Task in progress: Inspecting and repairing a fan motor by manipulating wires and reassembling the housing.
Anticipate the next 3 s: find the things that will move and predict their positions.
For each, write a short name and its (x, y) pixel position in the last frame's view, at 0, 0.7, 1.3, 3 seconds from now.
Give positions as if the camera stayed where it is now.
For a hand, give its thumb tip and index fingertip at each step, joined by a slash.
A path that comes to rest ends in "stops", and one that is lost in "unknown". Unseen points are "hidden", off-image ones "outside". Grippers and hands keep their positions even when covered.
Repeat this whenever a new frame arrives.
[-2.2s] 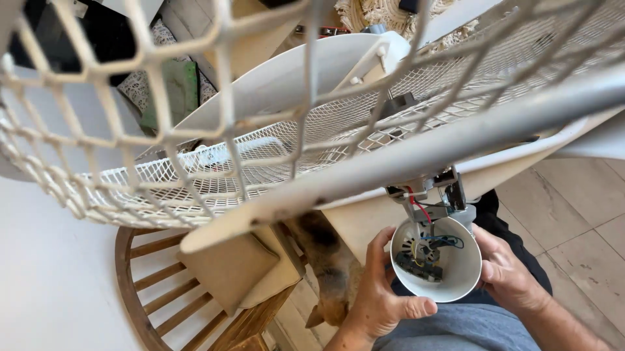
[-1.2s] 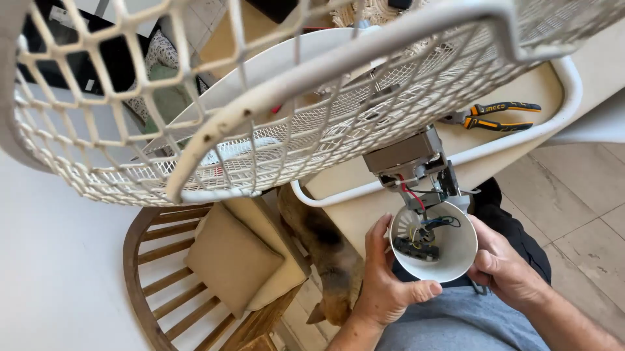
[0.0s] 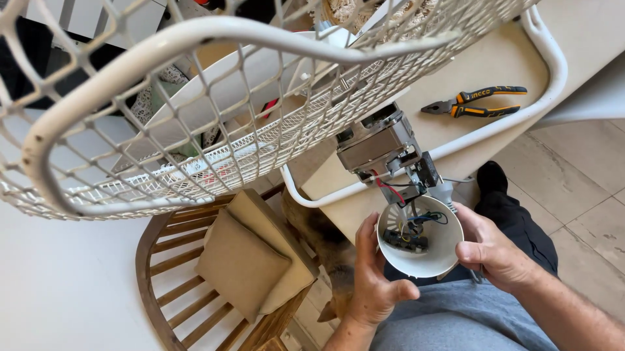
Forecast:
white motor housing with buttons: (420, 237) (417, 237) (416, 235) (404, 230)
left hand: (412, 288)/(377, 214) (360, 252)/(372, 217) (363, 250)/(376, 215) (376, 228)/(381, 209)
right hand: (461, 248)/(421, 209) (458, 251)/(420, 206) (457, 247)/(420, 205) outside

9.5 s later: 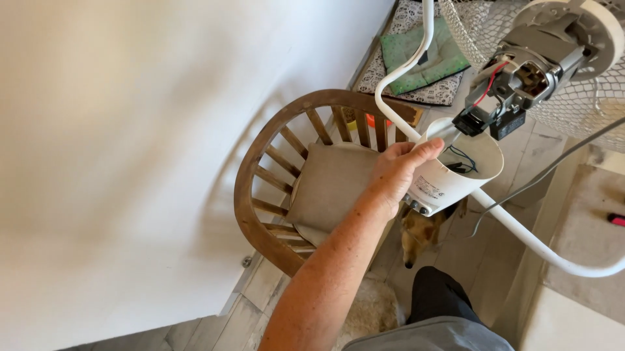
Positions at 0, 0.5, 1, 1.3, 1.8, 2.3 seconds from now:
white metal floor fan: (552, 54) outside outside outside outside outside
white motor housing with buttons: (451, 170) (482, 87) (477, 44) (466, 26) (467, 13) (472, 4)
gray power cord with plug: hidden hidden hidden (575, 37) outside hidden
left hand: (444, 137)/(426, 147) (479, 51)/(453, 76) (475, 13)/(454, 43) outside/(448, 27) outside/(447, 18) outside/(451, 16)

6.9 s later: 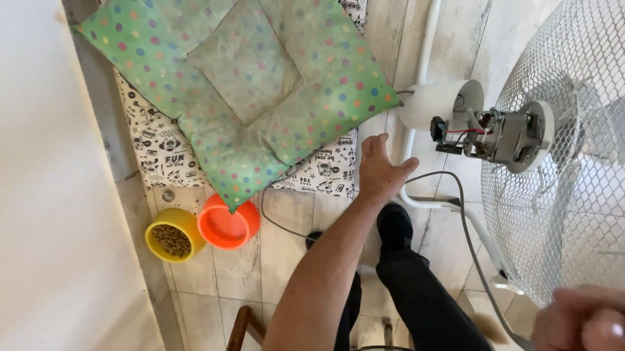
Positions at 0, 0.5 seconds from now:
gray power cord with plug: (469, 244) (406, 323)
left hand: (416, 161)/(386, 136) outside/(440, 348)
right hand: (616, 328)/(555, 286) outside

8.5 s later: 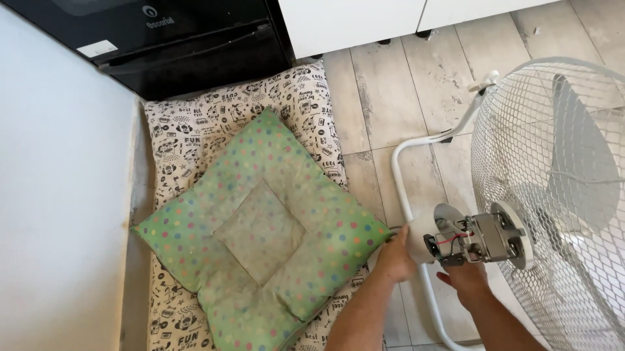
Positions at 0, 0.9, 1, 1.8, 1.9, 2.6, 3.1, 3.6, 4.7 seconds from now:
white motor housing with buttons: (432, 236) (416, 267) (414, 270) (408, 278) (405, 278) (404, 266) (403, 261) (404, 262) (409, 264)
left hand: (403, 266)/(404, 221) (401, 264)/(400, 256) (400, 262)/(395, 261) (396, 264)/(396, 277) (394, 265)/(395, 276) (400, 262)/(393, 243) (387, 291)/(392, 238) (390, 288)/(393, 240) (398, 289)/(398, 246)
right hand: (438, 253)/(445, 248) (408, 297)/(404, 293) (409, 297)/(406, 295) (409, 323)/(410, 310) (414, 321)/(411, 304) (402, 284)/(408, 272) (396, 283)/(401, 272) (395, 282)/(401, 274) (400, 283)/(408, 275)

